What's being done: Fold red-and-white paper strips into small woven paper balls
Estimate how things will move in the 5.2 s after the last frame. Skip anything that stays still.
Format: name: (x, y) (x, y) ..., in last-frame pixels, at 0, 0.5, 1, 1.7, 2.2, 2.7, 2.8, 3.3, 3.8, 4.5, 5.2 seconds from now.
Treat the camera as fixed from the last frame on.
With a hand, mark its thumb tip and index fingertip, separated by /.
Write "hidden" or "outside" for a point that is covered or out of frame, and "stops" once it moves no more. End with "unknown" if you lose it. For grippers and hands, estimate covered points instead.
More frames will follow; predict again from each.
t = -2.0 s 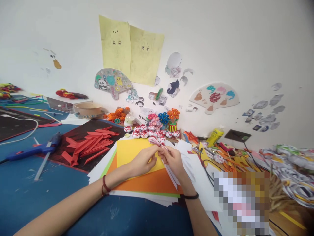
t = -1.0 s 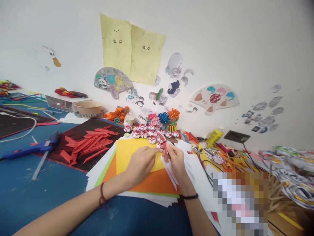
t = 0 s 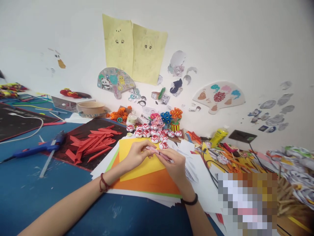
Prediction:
left hand: (156, 151)/(156, 150) (157, 151)/(156, 149) (156, 146)/(156, 150) (156, 149)/(158, 147) (155, 148)/(154, 150) (154, 148)/(154, 142) (154, 148)/(155, 143) (158, 159)/(155, 164) (159, 158)/(155, 161) (153, 147)/(152, 143) (151, 147)/(148, 141)
right hand: (159, 154)/(156, 153) (162, 155)/(160, 155) (160, 155)/(160, 149) (164, 150)/(161, 158) (163, 150)/(160, 151) (163, 152)/(163, 145) (163, 151)/(164, 143) (159, 153)/(162, 141) (159, 153)/(163, 139) (156, 155)/(154, 150) (157, 153)/(154, 147)

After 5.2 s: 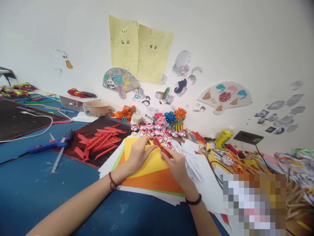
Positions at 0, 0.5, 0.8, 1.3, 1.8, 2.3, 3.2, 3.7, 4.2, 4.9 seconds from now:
left hand: (156, 146)/(154, 140) (157, 147)/(157, 145) (158, 148)/(159, 147) (156, 150)/(159, 150) (156, 146)/(153, 150) (156, 147)/(155, 152) (158, 150)/(158, 144) (155, 146)/(155, 146) (157, 150)/(154, 152) (154, 151)/(157, 154)

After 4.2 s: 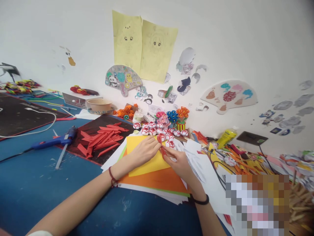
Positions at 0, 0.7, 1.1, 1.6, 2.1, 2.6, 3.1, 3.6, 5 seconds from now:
red-and-white folded paper strip bundle: (162, 147) (163, 150) (166, 159) (163, 156) stops
left hand: (160, 149)/(157, 151) (157, 149)/(160, 153) (161, 158)/(165, 162) (157, 154)/(159, 159) (156, 153)/(158, 157) (157, 154)/(159, 156) (156, 155)/(162, 157) (161, 159)/(160, 160) (161, 156)/(159, 157)
right hand: (163, 155)/(161, 145) (167, 152)/(163, 151) (170, 157)/(167, 163) (165, 159)/(164, 143) (165, 156)/(162, 146) (165, 156)/(164, 150) (165, 157)/(163, 153) (164, 157)/(162, 157) (167, 155)/(163, 157)

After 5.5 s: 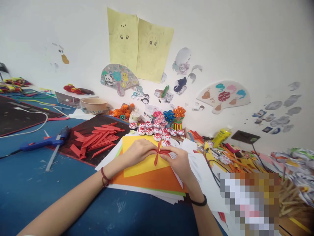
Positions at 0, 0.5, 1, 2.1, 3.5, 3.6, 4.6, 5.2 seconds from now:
red-and-white folded paper strip bundle: (158, 152) (158, 153) (159, 152) (156, 159) (156, 153) stops
left hand: (156, 151)/(157, 151) (158, 155)/(157, 158) (158, 154)/(156, 157) (155, 159)/(151, 163) (154, 155)/(154, 157) (156, 156)/(154, 158) (156, 154)/(155, 151) (154, 153)/(153, 153)
right hand: (162, 154)/(160, 150) (160, 155)/(159, 157) (161, 153)/(160, 154) (155, 161)/(155, 165) (160, 153)/(160, 156) (162, 153)/(161, 157) (164, 152)/(161, 155) (164, 151)/(161, 155)

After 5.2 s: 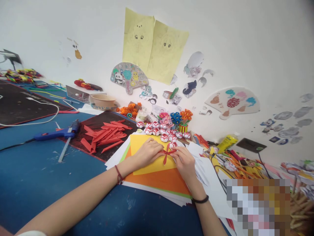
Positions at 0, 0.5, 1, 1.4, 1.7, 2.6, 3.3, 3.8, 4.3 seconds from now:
left hand: (165, 153)/(162, 153) (163, 150)/(162, 152) (161, 152)/(158, 153) (164, 152)/(158, 153) (165, 153)/(159, 154) (165, 152)/(159, 155) (164, 147)/(153, 148) (167, 153)/(165, 152) (166, 157)/(163, 156)
right hand: (174, 152)/(171, 156) (173, 153)/(170, 156) (173, 153)/(171, 157) (171, 153)/(172, 158) (170, 153)/(176, 160) (169, 154)/(167, 155) stops

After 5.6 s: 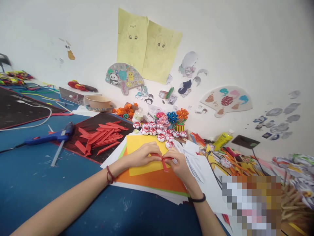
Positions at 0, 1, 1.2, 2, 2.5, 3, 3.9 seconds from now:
left hand: (163, 159)/(162, 160) (164, 158)/(163, 161) (164, 156)/(163, 161) (163, 155)/(157, 160) (162, 155)/(154, 159) (163, 156)/(157, 161) (163, 159)/(161, 163)

